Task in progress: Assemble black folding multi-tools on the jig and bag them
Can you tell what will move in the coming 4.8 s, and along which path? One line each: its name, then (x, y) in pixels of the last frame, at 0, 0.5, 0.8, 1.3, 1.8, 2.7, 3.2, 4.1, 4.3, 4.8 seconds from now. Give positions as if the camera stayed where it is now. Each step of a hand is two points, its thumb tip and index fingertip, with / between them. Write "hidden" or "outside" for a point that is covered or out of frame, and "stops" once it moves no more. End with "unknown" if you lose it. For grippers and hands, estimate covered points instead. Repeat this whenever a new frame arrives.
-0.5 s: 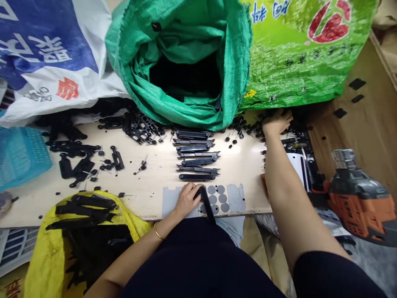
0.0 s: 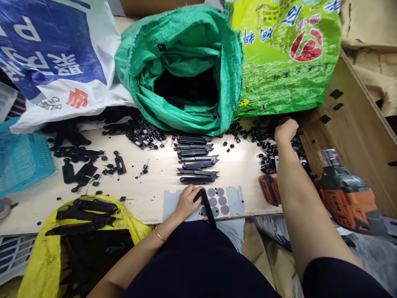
black hinged folding tool body: (207, 204) (206, 204) (204, 205) (213, 205) (212, 197) (219, 209) (223, 213) (204, 198) (203, 198) (206, 193)
black forked tool arm: hidden hidden (251, 165) (235, 170) (240, 187) (242, 195) (247, 201) (227, 196) stops
left hand: (200, 195)/(203, 188) (200, 195)/(203, 187) (195, 197)/(199, 185) (207, 207)/(208, 202) (216, 206)/(215, 197) (219, 222)/(220, 209) (221, 229)/(221, 215) (198, 201)/(204, 192) (199, 199)/(203, 192) (203, 197)/(207, 190)
right hand: (283, 124)/(281, 121) (272, 123)/(271, 121) (252, 160)/(256, 158) (233, 179)/(235, 177) (234, 189)/(232, 190) (241, 193)/(237, 200) (246, 196)/(237, 204) (216, 208)/(218, 201) (207, 203)/(207, 192) (235, 167)/(234, 162)

